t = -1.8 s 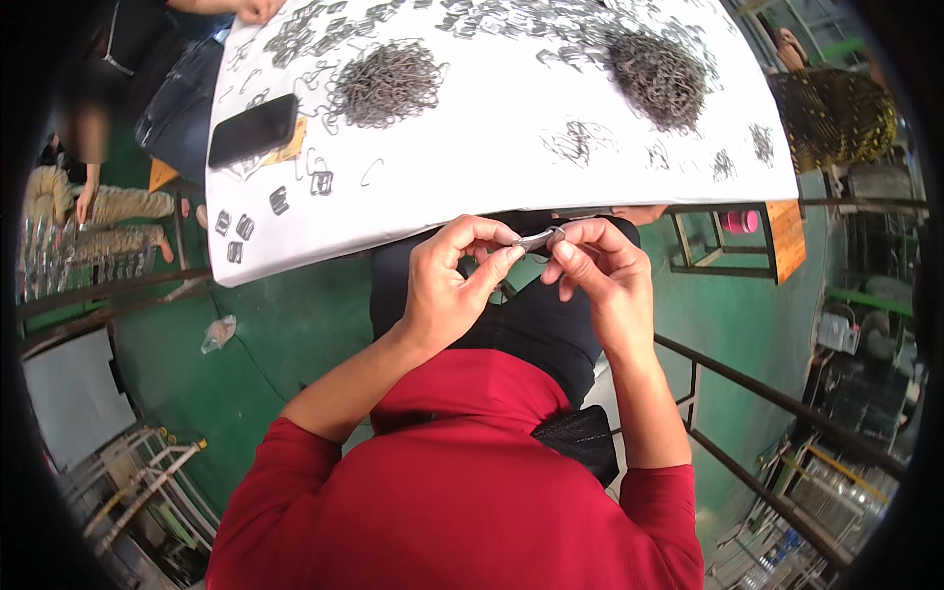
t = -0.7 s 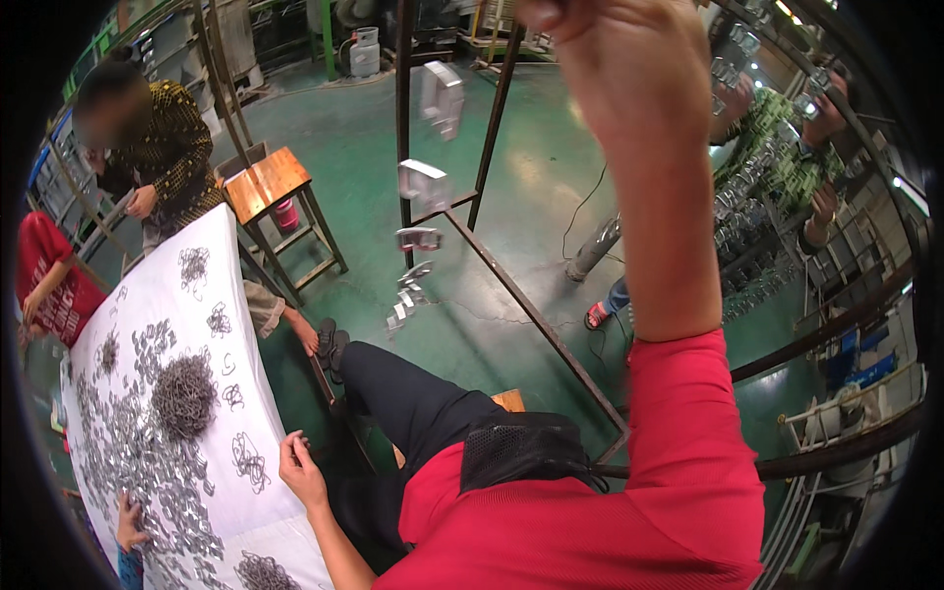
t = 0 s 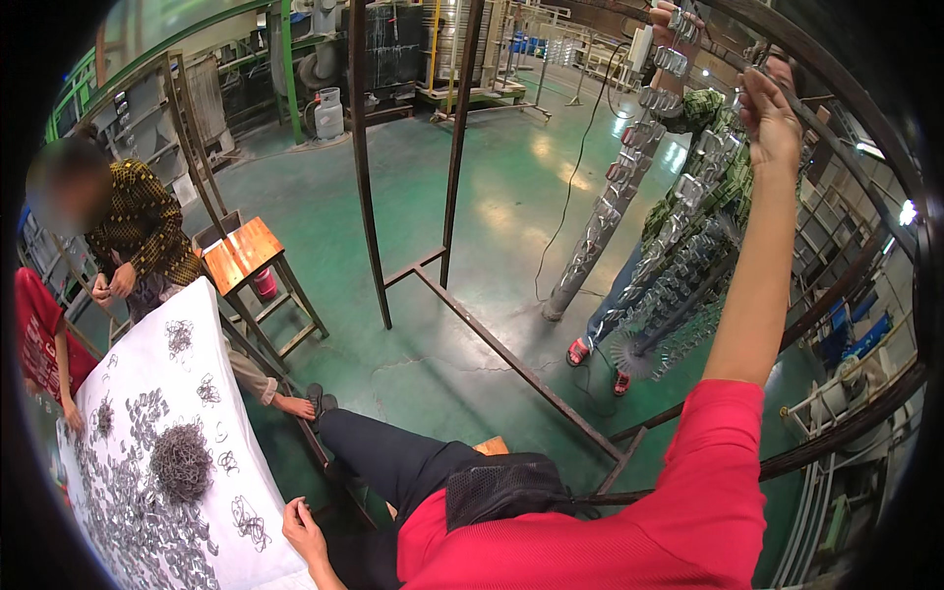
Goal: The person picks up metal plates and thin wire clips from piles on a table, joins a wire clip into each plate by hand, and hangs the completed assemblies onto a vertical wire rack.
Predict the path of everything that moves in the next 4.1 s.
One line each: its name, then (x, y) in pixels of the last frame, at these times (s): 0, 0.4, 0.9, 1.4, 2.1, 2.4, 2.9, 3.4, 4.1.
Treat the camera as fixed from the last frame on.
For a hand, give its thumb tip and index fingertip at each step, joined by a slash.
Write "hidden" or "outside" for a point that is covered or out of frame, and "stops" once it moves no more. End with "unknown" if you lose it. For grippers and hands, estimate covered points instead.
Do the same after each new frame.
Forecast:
long chain of metal plates and wire clips: (687, 199) (710, 182) (698, 193) hidden hidden hidden hidden hidden hidden
left hand: (297, 505)/(301, 502) (291, 505)/(296, 502) (293, 505)/(298, 502) (288, 522)/(290, 516) outside outside outside outside (195, 580)/(191, 583)
right hand: (744, 77)/(745, 72) (774, 53)/(776, 56) (773, 49)/(773, 47) unknown

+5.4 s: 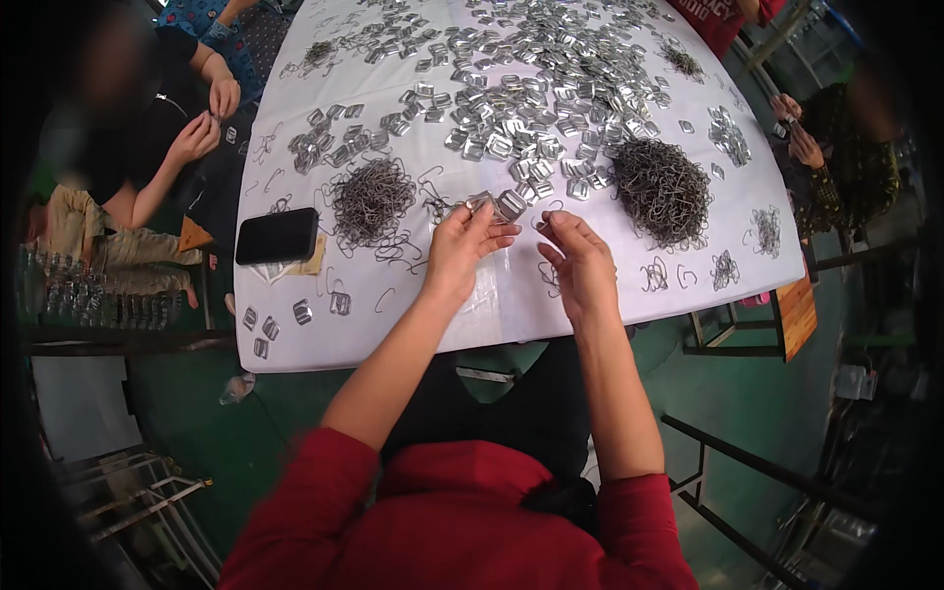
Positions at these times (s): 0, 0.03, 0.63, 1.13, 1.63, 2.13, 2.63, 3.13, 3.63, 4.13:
chain of metal plates and wire clips: (510, 205) (508, 205) (545, 206) (471, 247) (439, 229) (359, 220) (439, 245) (543, 247) (565, 226) (534, 222)
slotted metal plate: (481, 202) (479, 204) (474, 211) (441, 210) (439, 206) (355, 211) (440, 237) (545, 238) (567, 215) (537, 212)
left hand: (490, 204)/(502, 207) (489, 205)/(501, 208) (472, 214)/(487, 220) (439, 217)/(439, 194) (425, 214)/(432, 203) (345, 223)/(348, 213) (430, 249)/(430, 233) (516, 218)/(522, 210) (533, 166)/(542, 161) (533, 158)/(534, 154)
right hand: (554, 218)/(547, 219) (551, 217)/(543, 217) (573, 203)/(565, 202) (488, 239)/(490, 240) (445, 232)/(450, 227) (442, 284)/(447, 280) (462, 238)/(462, 238) (564, 226)/(565, 223) (584, 205)/(585, 201) (552, 199)/(554, 197)

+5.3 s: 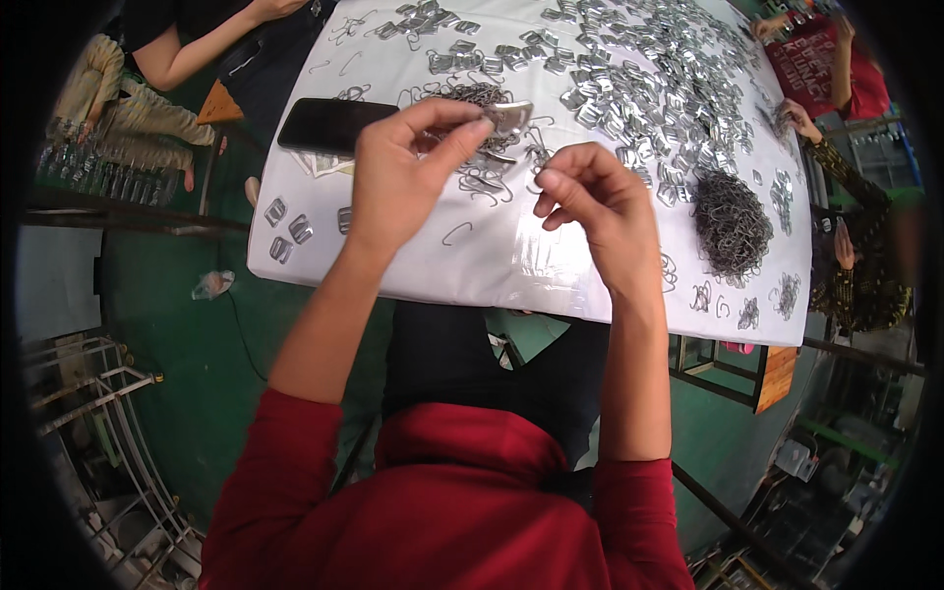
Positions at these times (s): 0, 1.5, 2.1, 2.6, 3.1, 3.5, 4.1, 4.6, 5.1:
chain of metal plates and wire clips: (501, 143) (710, 216) (677, 180) (570, 92) (523, 80) (527, 72) (642, 154) (732, 210) (759, 376)
slotted metal plate: (507, 118) (725, 206) hidden hidden hidden hidden hidden hidden hidden
slotted metal plate: hidden (621, 150) (713, 125) (674, 81) (616, 33) outside (670, 97) (772, 192) hidden
left hand: (482, 126)/(478, 116) (623, 155)/(618, 142) (707, 128)/(700, 112) (595, 12)/(596, 6) outside outside (648, 100)/(656, 76) (691, 126)/(705, 103) (610, 179)/(607, 160)
right hand: (541, 178)/(542, 179) (746, 204)/(744, 200) (699, 168)/(695, 164) (551, 188)/(554, 186) (527, 203)/(535, 198) (500, 180)/(506, 174) (704, 112)/(688, 104) (799, 195)/(799, 183) (769, 384)/(770, 378)

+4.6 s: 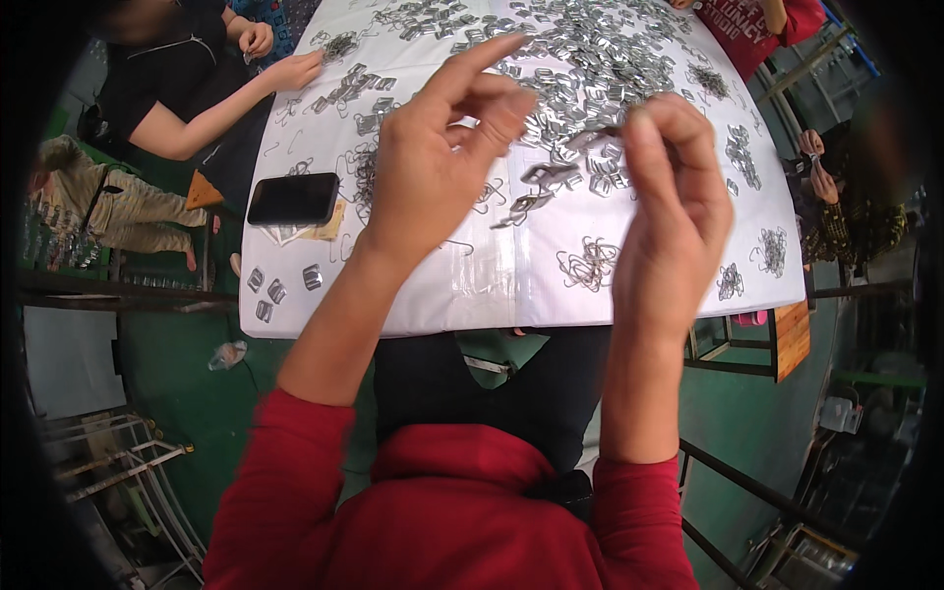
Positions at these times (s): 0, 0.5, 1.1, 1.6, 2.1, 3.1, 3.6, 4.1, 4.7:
chain of metal plates and wire clips: (549, 176) (675, 339) (535, 360) (528, 367) (506, 352) (508, 345) (516, 356) (523, 347) (525, 346)
slotted metal plate: hidden hidden (538, 318) (533, 354) (509, 350) (508, 342) (517, 352) hidden hidden
left hand: (523, 113)/(537, 85) (542, 187)/(535, 170) (530, 323)/(533, 304) (519, 360)/(526, 342) (504, 357)/(510, 342) (501, 353)/(510, 333) (504, 363)/(516, 342) (542, 212)/(538, 194) (539, 275)/(548, 254)
right hand: (625, 124)/(628, 112) (692, 344)/(697, 337) (544, 365)/(550, 359) (534, 368)/(540, 360) (536, 272)/(539, 267) (535, 347)/(526, 341) (528, 360)/(527, 358) (534, 363)/(535, 357) (535, 356)/(535, 351)

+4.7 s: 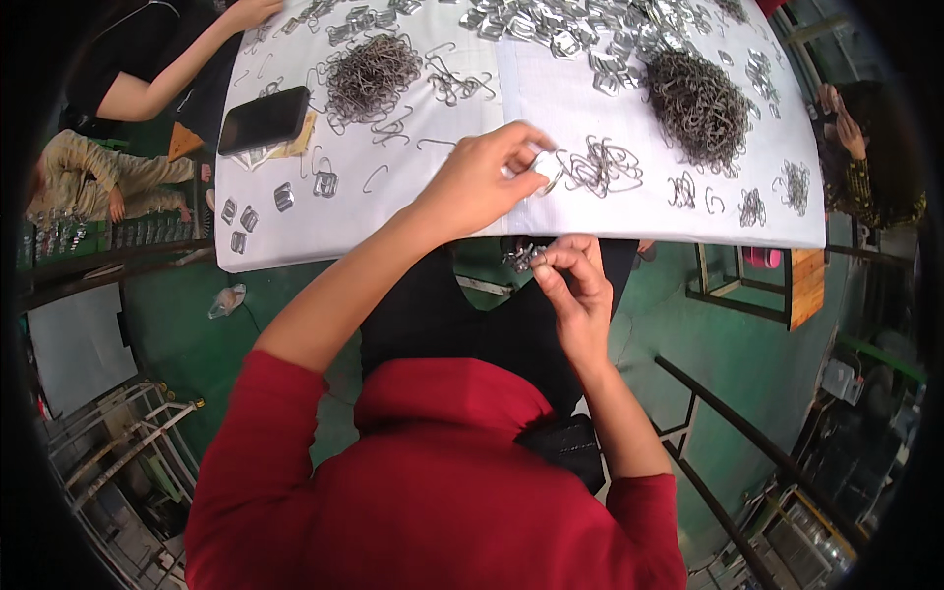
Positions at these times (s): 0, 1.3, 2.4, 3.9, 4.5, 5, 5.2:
chain of metal plates and wire clips: (524, 257) (497, 268) (516, 278) (520, 255) (513, 264) stops
slotted metal plate: (552, 181) (498, 266) (516, 276) hidden hidden hidden hidden
slotted metal plate: hidden hidden hidden (537, 227) (526, 250) (513, 270) (510, 269)
left hand: (541, 174)/(552, 152) (493, 272)/(500, 254) (515, 287)/(528, 259) (521, 233)/(522, 220) (505, 257)/(507, 248) (502, 278)/(501, 264) (501, 278)/(498, 265)
right hand: (535, 269)/(537, 264) (459, 48)/(462, 44) (530, 279)/(537, 272) (524, 268)/(533, 261) (514, 273)/(524, 264) (498, 83)/(499, 79) (507, 102)/(507, 98)

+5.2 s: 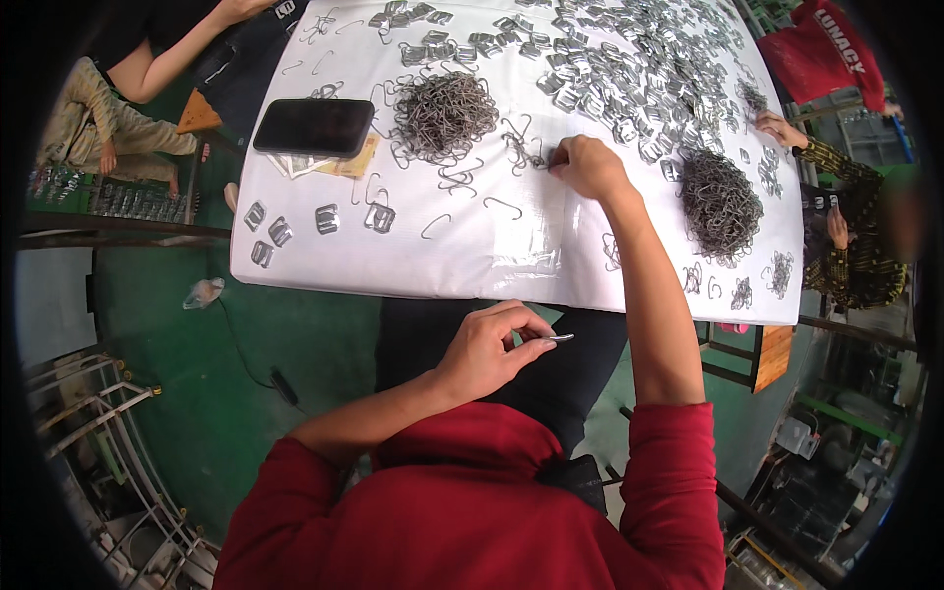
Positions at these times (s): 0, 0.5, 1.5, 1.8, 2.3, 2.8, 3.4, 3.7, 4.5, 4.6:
chain of metal plates and wire clips: (555, 339) (555, 333) (565, 336) (585, 325) (573, 322) (546, 333) (539, 334) (538, 342) (553, 337) (556, 338)
slotted metal plate: (558, 339) (556, 333) (578, 338) hidden hidden hidden hidden hidden hidden hidden
slotted metal plate: hidden hidden hidden hidden (578, 290) (561, 320) (542, 333) (541, 341) (555, 336) (559, 337)
left hand: (548, 346)/(547, 334) (541, 340)/(543, 331) (570, 154)/(577, 142) (595, 106)/(595, 98) (573, 292)/(588, 273) (553, 323)/(577, 304) (539, 345)/(549, 321) (536, 349)/(550, 330) (544, 345)/(563, 327) (547, 346)/(567, 328)
right hand: (558, 169)/(557, 165) (584, 208)/(580, 207) (584, 352)/(592, 344) (589, 339)/(597, 333) (579, 330)/(583, 324) (573, 329)/(578, 313) (571, 163)/(578, 160) (591, 176)/(594, 171) (561, 173)/(567, 166) (577, 190)/(582, 187)

